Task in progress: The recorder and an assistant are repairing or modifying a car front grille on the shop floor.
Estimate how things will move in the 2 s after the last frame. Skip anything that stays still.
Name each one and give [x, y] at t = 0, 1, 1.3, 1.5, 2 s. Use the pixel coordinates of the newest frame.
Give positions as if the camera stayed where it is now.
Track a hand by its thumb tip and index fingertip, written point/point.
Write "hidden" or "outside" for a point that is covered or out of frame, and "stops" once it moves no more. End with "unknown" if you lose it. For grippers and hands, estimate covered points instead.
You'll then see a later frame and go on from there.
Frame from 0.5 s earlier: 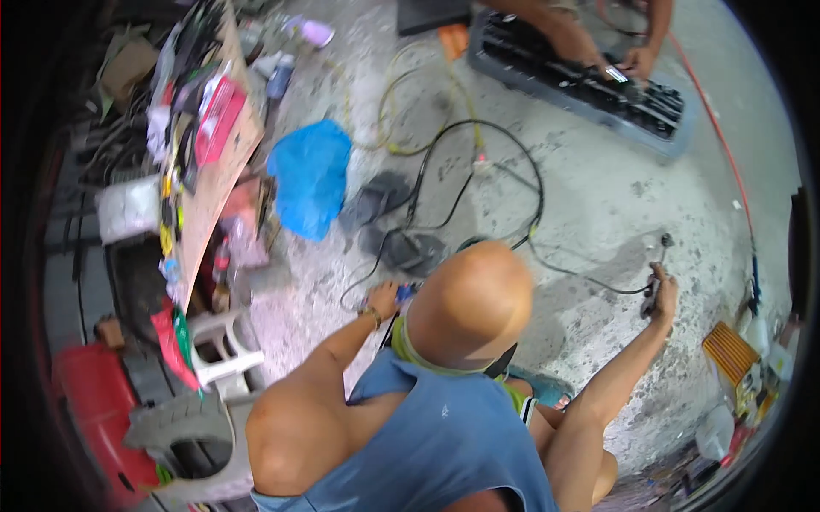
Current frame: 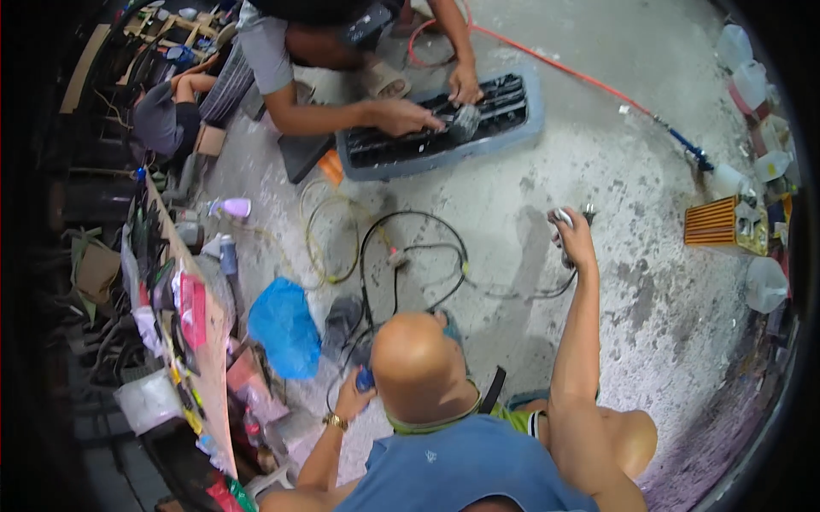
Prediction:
blue rotary tool: [365, 379] [311, 260] [194, 164] [131, 162] [380, 241]
silver flex-shaft handpiece: [564, 220] [399, 249] [422, 258] [440, 264] [529, 241]
left hand: [378, 388]/[364, 367] [274, 269]/[306, 200] [116, 169]/[151, 108] [81, 151]/[92, 126] [416, 261]/[418, 175]
right hand: [559, 221]/[554, 212] [383, 264]/[365, 233] [405, 271]/[387, 259] [428, 269]/[416, 274] [511, 254]/[502, 249]

